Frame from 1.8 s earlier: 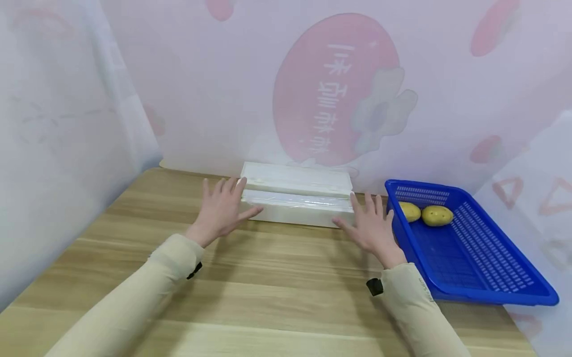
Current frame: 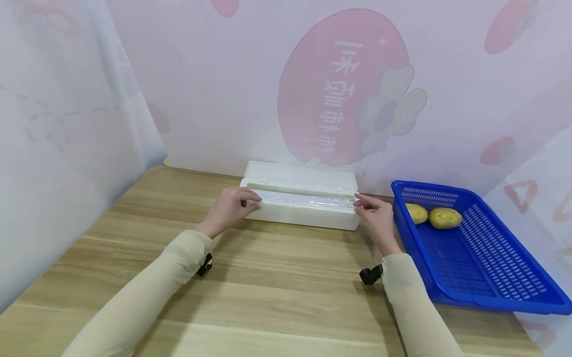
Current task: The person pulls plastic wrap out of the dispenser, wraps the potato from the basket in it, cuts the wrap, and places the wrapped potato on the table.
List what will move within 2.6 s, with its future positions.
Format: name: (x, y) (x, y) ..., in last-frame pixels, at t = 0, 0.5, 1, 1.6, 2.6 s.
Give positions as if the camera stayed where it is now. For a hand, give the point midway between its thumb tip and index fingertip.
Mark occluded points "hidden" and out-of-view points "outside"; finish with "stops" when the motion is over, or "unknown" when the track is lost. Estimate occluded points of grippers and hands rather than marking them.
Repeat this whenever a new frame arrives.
clear plastic wrap: (307, 201) (306, 201) (306, 197) (303, 194) (307, 182)
left hand: (251, 204) (250, 200) (251, 192) (249, 185) (251, 169)
right hand: (344, 201) (341, 199) (342, 196) (338, 197) (347, 180)

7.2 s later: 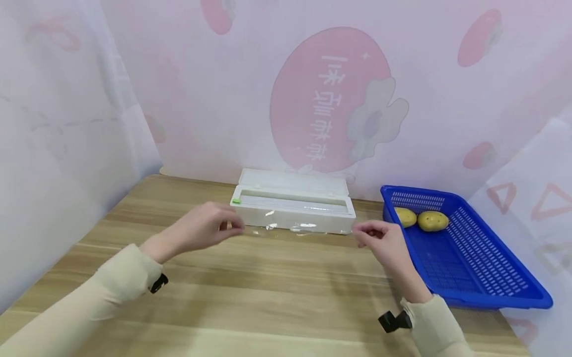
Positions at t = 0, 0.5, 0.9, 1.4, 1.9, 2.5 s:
clear plastic wrap: (297, 220) (294, 240) (294, 236) (292, 241) (295, 223) (297, 188)
left hand: (234, 231) (230, 265) (231, 259) (228, 263) (231, 234) (233, 163)
right hand: (341, 228) (339, 258) (338, 254) (336, 263) (339, 242) (348, 185)

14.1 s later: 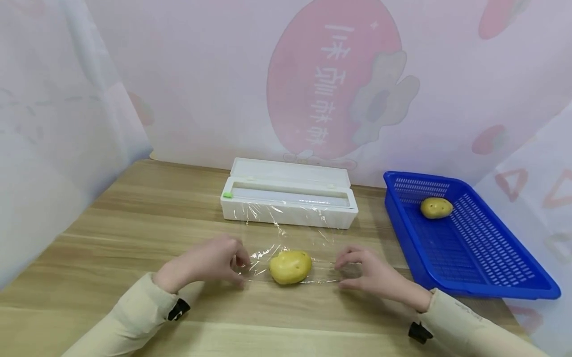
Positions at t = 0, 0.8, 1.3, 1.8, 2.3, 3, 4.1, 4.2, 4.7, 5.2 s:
clear plastic wrap: (290, 244) (291, 243) (292, 242) (295, 238) (296, 235) (295, 235) (292, 226) stops
yellow potato: (290, 267) (290, 267) (290, 267) (292, 267) (291, 262) (297, 262) (292, 248) (291, 246) (288, 244) (291, 238)
left hand: (236, 275) (227, 271) (261, 266) (281, 267) (279, 261) (287, 266) (283, 245) (283, 245) (282, 244) (278, 238)
right hand: (325, 276) (338, 277) (339, 277) (339, 271) (338, 262) (341, 258) (293, 252) (289, 248) (281, 242) (283, 234)

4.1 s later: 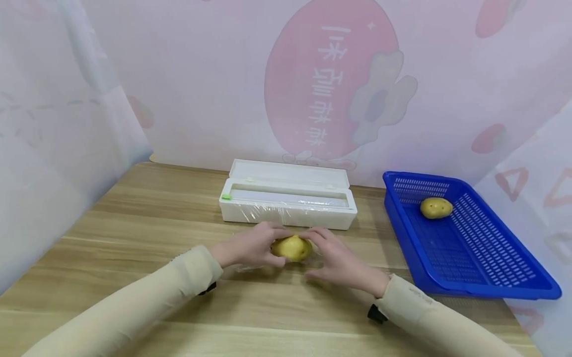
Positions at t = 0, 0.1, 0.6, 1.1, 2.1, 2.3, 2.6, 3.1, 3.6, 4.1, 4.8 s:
yellow potato: (291, 249) (290, 247) (287, 245) (290, 239) (289, 238) (289, 238) (286, 236) (287, 232) stops
left hand: (282, 246) (282, 246) (281, 245) (277, 239) (273, 236) (272, 236) (273, 234) (274, 232) (275, 229) (279, 229) (275, 234)
right hand: (292, 253) (288, 250) (280, 243) (282, 235) (281, 231) (281, 232) (283, 229) (286, 238) (282, 230) stops

